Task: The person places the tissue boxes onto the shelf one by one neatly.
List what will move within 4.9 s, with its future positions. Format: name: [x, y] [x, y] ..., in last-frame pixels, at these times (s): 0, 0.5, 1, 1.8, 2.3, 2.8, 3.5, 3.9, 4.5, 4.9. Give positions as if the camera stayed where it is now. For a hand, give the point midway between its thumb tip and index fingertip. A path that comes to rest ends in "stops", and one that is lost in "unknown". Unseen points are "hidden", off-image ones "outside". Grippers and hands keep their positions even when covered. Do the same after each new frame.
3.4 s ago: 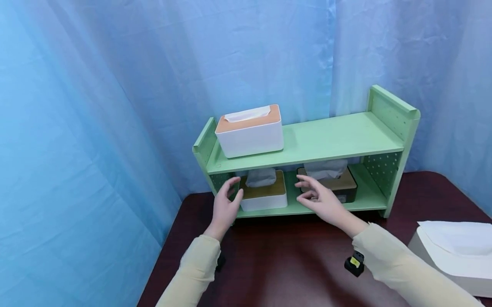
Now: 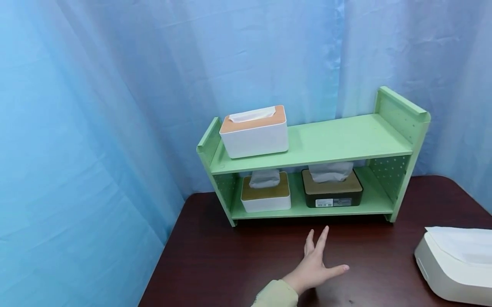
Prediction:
cream rounded tissue box: [465, 261] [436, 258] [418, 255] [377, 252] [357, 251] [348, 251] stops
left hand: [339, 243] [354, 244] [361, 249] [357, 252] [337, 249] [328, 253] stops

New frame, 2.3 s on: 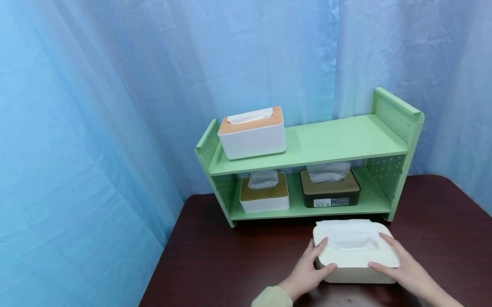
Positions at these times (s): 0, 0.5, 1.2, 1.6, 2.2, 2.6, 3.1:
cream rounded tissue box: [355, 250] [346, 250] [345, 250] [345, 251] [344, 251] [344, 251] hidden
left hand: [335, 249] [326, 252] stops
right hand: [378, 243] [373, 241] [368, 244] stops

